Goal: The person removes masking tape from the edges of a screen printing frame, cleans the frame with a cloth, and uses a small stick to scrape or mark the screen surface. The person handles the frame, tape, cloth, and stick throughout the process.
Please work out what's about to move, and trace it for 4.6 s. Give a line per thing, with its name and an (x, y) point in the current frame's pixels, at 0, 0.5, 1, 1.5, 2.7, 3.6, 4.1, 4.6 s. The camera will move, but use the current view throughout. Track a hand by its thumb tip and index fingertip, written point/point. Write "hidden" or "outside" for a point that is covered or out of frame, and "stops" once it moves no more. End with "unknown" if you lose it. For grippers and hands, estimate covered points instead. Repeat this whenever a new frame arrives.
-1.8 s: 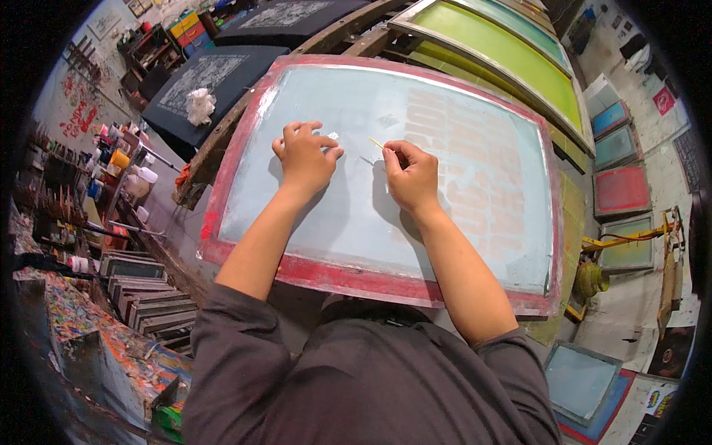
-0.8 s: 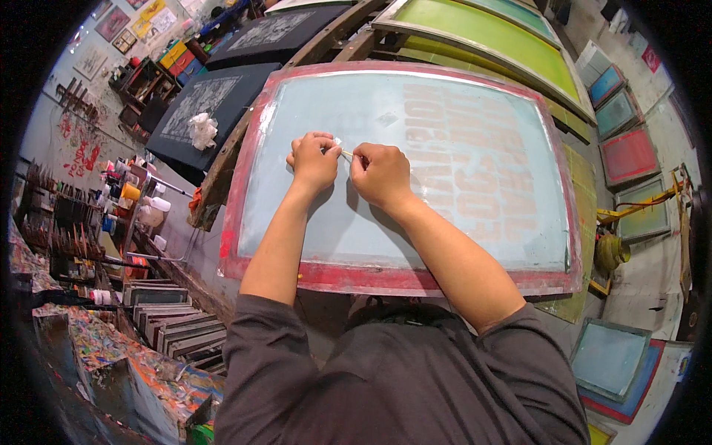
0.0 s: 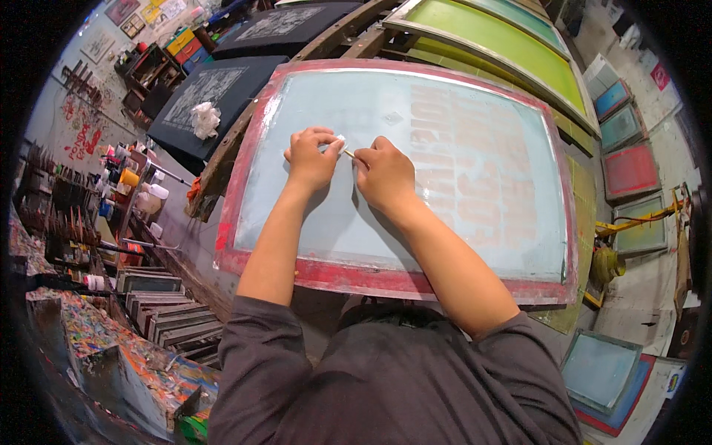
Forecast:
left hand: (336, 146)/(337, 144) (286, 129)/(275, 125) (294, 132)/(282, 128) (298, 132)/(284, 129) stops
right hand: (359, 160)/(358, 159) (370, 159)/(369, 157) (378, 153)/(372, 152) (382, 150)/(374, 148) (381, 143)/(369, 145) (378, 144)/(367, 146) (376, 147)/(362, 145) (379, 148)/(360, 145)

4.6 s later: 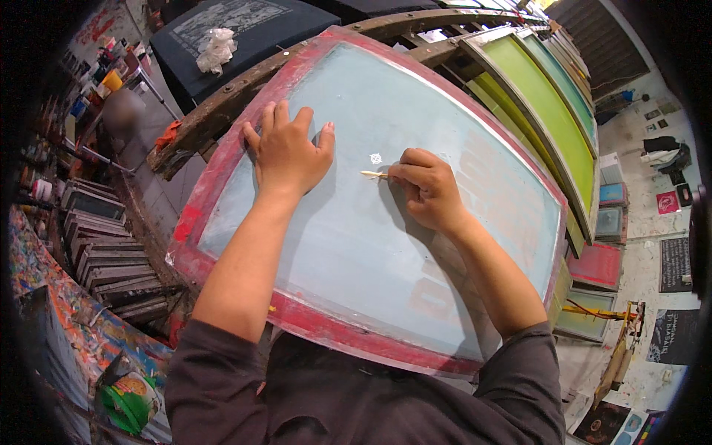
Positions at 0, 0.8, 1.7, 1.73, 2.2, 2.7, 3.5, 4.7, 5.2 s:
thin wooden stick: (376, 174) (374, 173) (366, 171) (365, 170) (407, 183) (447, 217) (379, 188) stops
left hand: (326, 128)/(306, 116) (325, 128)/(305, 117) (325, 130)/(305, 115) (325, 129)/(305, 114) (326, 115)/(300, 106) (313, 122)/(305, 106) (369, 171)/(368, 167) (369, 168)/(370, 162) (362, 175)/(359, 174)
right hand: (407, 187)/(391, 176) (408, 177)/(386, 167) (395, 177)/(382, 167) (395, 176)/(382, 166) (431, 197)/(427, 192) (462, 236)/(460, 232) (383, 209)/(381, 208) stops

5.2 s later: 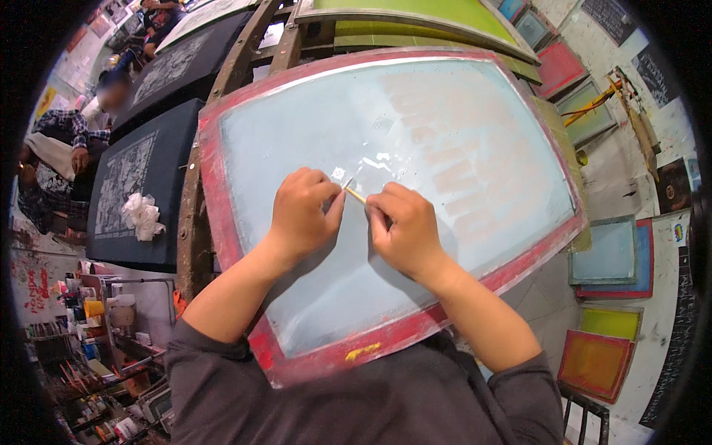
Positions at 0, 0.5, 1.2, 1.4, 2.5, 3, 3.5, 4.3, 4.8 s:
thin wooden stick: (356, 196) (359, 199) (358, 198) (357, 197) (381, 195) (430, 214) (430, 226) (438, 223) (421, 223)
left hand: (339, 195)/(336, 197) (339, 207)/(334, 212) (338, 218)/(340, 202) (338, 219)/(340, 203) (327, 181)/(323, 182) (345, 192)/(344, 177) unknown
right hand: (378, 207)/(373, 206) (381, 213)/(376, 208) (384, 207)/(370, 196) (382, 207)/(381, 203) (412, 199)/(402, 191) (445, 230)/(443, 224) (440, 242)/(439, 236) (445, 239)/(444, 234) (431, 238)/(431, 233)

